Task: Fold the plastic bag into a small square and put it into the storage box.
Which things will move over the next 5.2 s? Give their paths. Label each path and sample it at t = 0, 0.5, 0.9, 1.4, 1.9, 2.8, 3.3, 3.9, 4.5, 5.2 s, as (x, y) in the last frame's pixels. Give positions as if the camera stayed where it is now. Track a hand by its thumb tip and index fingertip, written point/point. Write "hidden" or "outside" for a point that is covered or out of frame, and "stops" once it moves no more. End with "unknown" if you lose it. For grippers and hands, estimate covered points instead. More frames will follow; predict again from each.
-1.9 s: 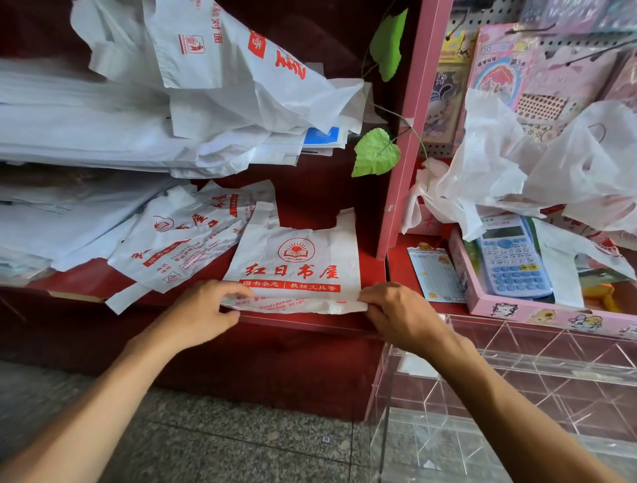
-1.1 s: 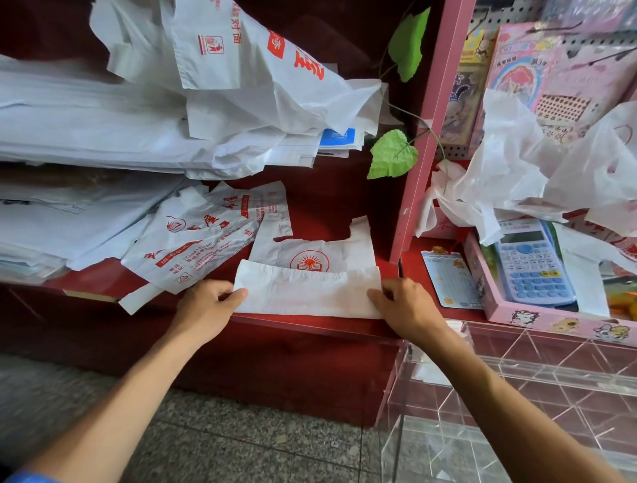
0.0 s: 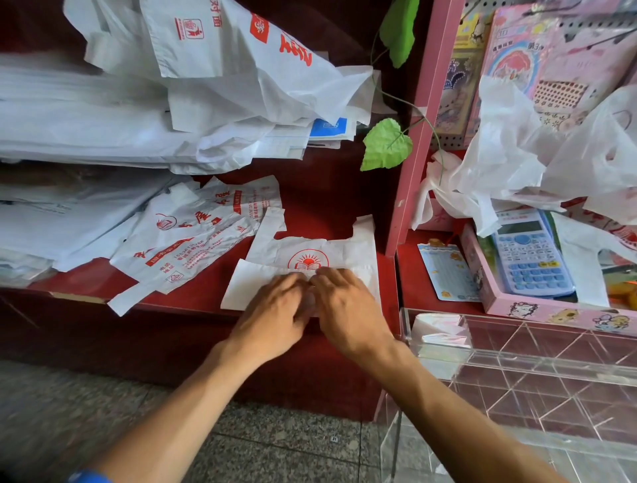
white plastic bag with red print: (307, 271) (309, 277) (301, 292) (300, 277) (298, 281) (277, 281) (275, 280) (270, 287) (285, 305) (299, 291)
left hand: (309, 302)/(314, 284) (300, 318)/(282, 268) (227, 328)/(248, 289) (232, 292)/(241, 287) (232, 286)/(227, 276) (318, 341)/(296, 285) (312, 341)/(296, 279) (320, 337)/(305, 277) (264, 337)/(249, 269) (276, 337)/(276, 268)
right hand: (325, 299)/(315, 282) (329, 302)/(352, 269) (350, 333)/(351, 285) (365, 279)/(377, 287) (352, 288)/(368, 263) (363, 272)/(354, 266) (369, 274)/(368, 257) (320, 309)/(330, 306) (333, 349)/(333, 281) (326, 336)/(319, 271)

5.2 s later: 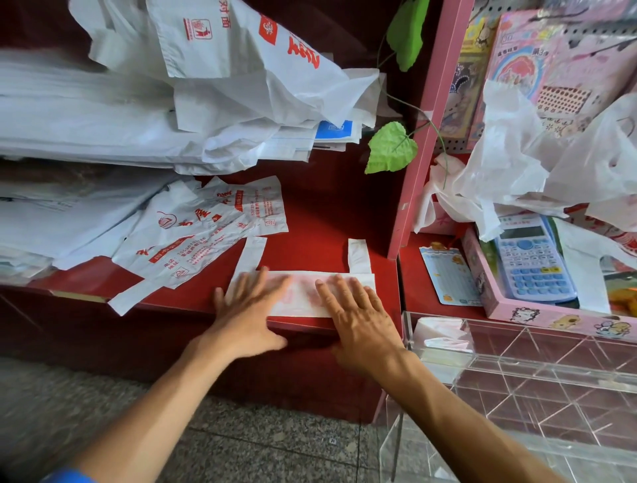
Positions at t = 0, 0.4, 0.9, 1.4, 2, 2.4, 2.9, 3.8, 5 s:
white plastic bag with red print: (302, 293) (293, 309) (305, 294) (303, 292) (301, 281) (296, 292) (294, 280) (325, 278) (334, 280)
left hand: (278, 339)/(278, 270) (234, 325)/(240, 296) (232, 302)/(235, 299) (234, 317)/(243, 294) (224, 266)/(231, 263) (226, 271)/(232, 267) (242, 293)/(245, 280) (302, 328)/(308, 307) (315, 299)/(297, 311)
right hand: (328, 339)/(322, 273) (335, 336)/(339, 273) (376, 296)/(375, 303) (377, 321)/(361, 295) (381, 253)/(374, 268) (367, 293)/(370, 263) (375, 270)/(374, 247) (336, 334)/(332, 317) (367, 300)/(362, 298)

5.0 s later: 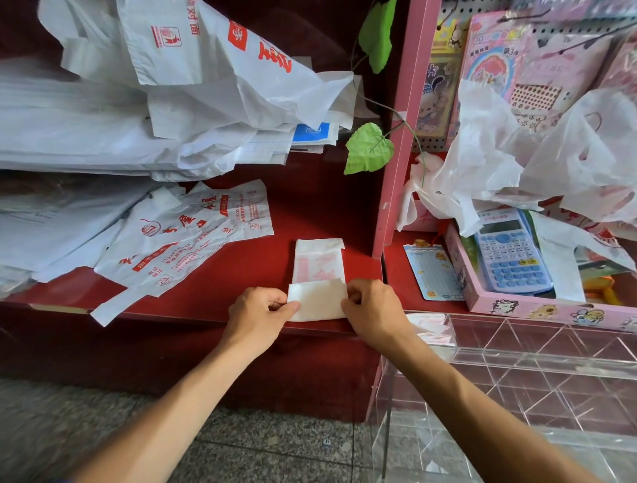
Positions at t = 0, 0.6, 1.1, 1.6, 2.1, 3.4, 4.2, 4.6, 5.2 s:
white plastic bag with red print: (318, 281) (321, 279) (320, 290) (321, 296) (312, 295) (319, 301) (329, 328) (427, 302) (498, 314)
left hand: (300, 301)/(282, 313) (308, 308)/(307, 310) (302, 335)/(305, 304) (298, 310)/(291, 292) (309, 333)/(306, 306) (293, 306)/(294, 293) (311, 326)/(333, 308) (392, 322)/(402, 315) (402, 338)/(417, 322)
right hand: (351, 299)/(347, 297) (356, 300)/(344, 297) (331, 339)/(337, 300) (342, 305)/(350, 297) (329, 325)/(332, 310) (340, 301)/(345, 269) (352, 328)/(339, 325) (459, 286)/(455, 285) (515, 305)/(515, 302)

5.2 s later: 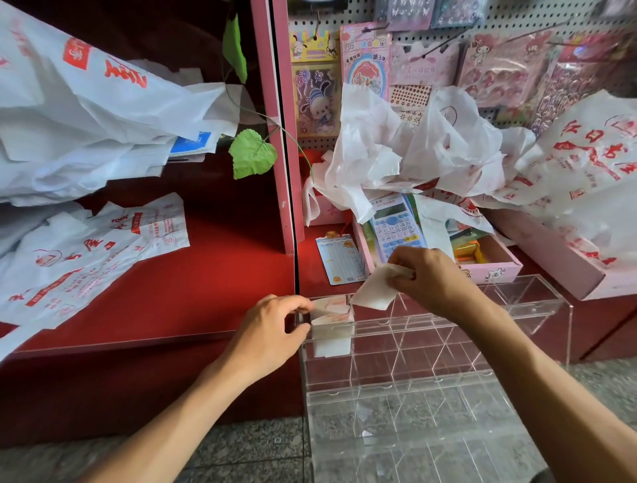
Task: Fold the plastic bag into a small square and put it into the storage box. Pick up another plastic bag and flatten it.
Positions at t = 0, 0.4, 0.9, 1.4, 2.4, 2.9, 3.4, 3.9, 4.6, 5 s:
white plastic bag with red print: (380, 287) (382, 291) (373, 306) (371, 313) (378, 314) stops
white plastic bag with red print: (65, 270) (65, 270) (65, 270) (65, 270) (62, 275) (153, 278) (230, 309) (221, 315) (208, 335) (203, 330)
left hand: (305, 323)/(317, 306) (307, 325)/(318, 308) (307, 327)/(315, 311) (308, 329)/(313, 314) (73, 357)/(66, 306) (145, 345)/(157, 330) (192, 321)/(202, 302) (77, 301)/(56, 298) (220, 323)/(215, 320) (210, 328)/(206, 327)
right hand: (394, 277)/(393, 273) (391, 277)/(393, 272) (376, 289)/(380, 285) (372, 297)/(377, 284) (218, 334)/(216, 326) (215, 317)/(203, 309) (230, 332)/(223, 297) (240, 330)/(232, 313) (235, 305)/(241, 304) (241, 301)/(242, 266)

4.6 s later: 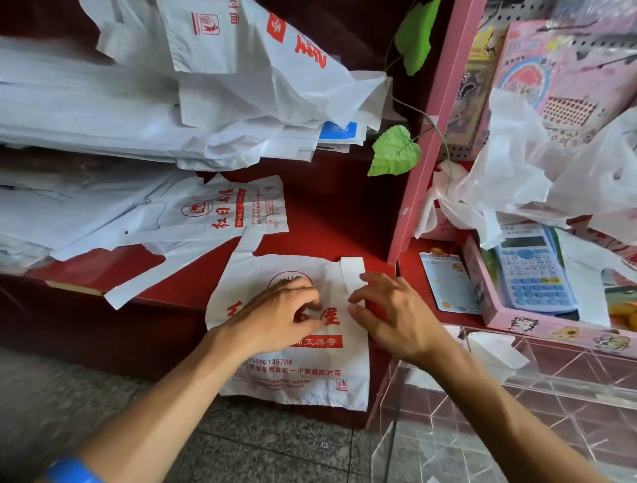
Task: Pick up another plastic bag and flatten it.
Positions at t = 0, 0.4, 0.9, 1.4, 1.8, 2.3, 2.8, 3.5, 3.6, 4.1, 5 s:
white plastic bag with red print: (297, 327) (288, 318) (282, 315) (282, 314) (281, 314) (278, 310) (278, 318) (290, 289) (292, 289) (293, 271) (296, 270)
left hand: (322, 322)/(316, 316) (312, 324)/(309, 323) (314, 325)/(310, 320) (311, 321)/(309, 322) (305, 326)/(306, 329) (278, 318)/(290, 334) (294, 317)/(312, 302) (292, 300)/(285, 299) (302, 314)/(295, 300) (255, 315)/(284, 294) (236, 290)/(221, 303)
right hand: (346, 309)/(345, 307) (347, 305)/(350, 267) (344, 297)/(344, 301) (349, 296)/(347, 285) (348, 293)/(359, 259) (344, 285)/(344, 258) (334, 289)/(339, 281) (329, 296)/(332, 290) (327, 294)/(331, 280) (326, 319)/(322, 295) (357, 286)/(375, 306)

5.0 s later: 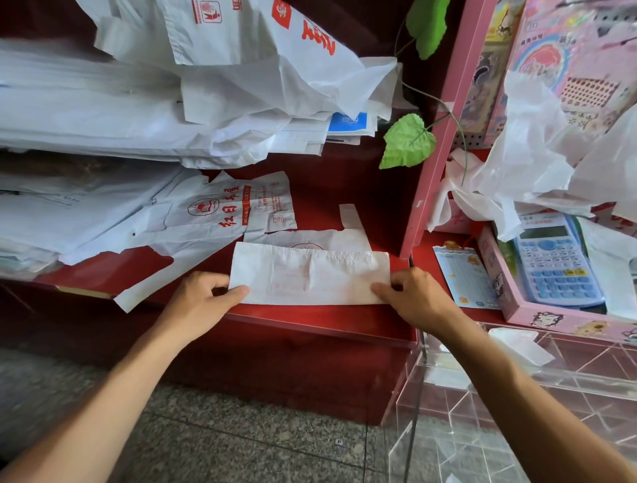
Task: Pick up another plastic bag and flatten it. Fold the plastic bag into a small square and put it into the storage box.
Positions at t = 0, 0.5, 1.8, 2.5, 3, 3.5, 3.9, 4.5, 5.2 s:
white plastic bag with red print: (309, 270) (306, 273) (311, 274) (310, 272) (304, 288) (300, 287) (300, 272) (303, 282) (308, 303)
left hand: (247, 290)/(232, 304) (240, 292)/(226, 305) (280, 277)/(275, 274) (298, 292)/(273, 258) (235, 330)/(249, 283) (224, 308)/(237, 296) (230, 291)/(231, 266) (237, 297)/(242, 296) (307, 304)/(307, 274)
right hand: (370, 283)/(389, 303) (362, 278)/(394, 301) (354, 275)/(356, 278) (335, 297)/(362, 263) (339, 335)/(362, 282) (370, 307)/(367, 309) (368, 271)/(382, 284) (380, 293)/(366, 290) (326, 306)/(328, 279)

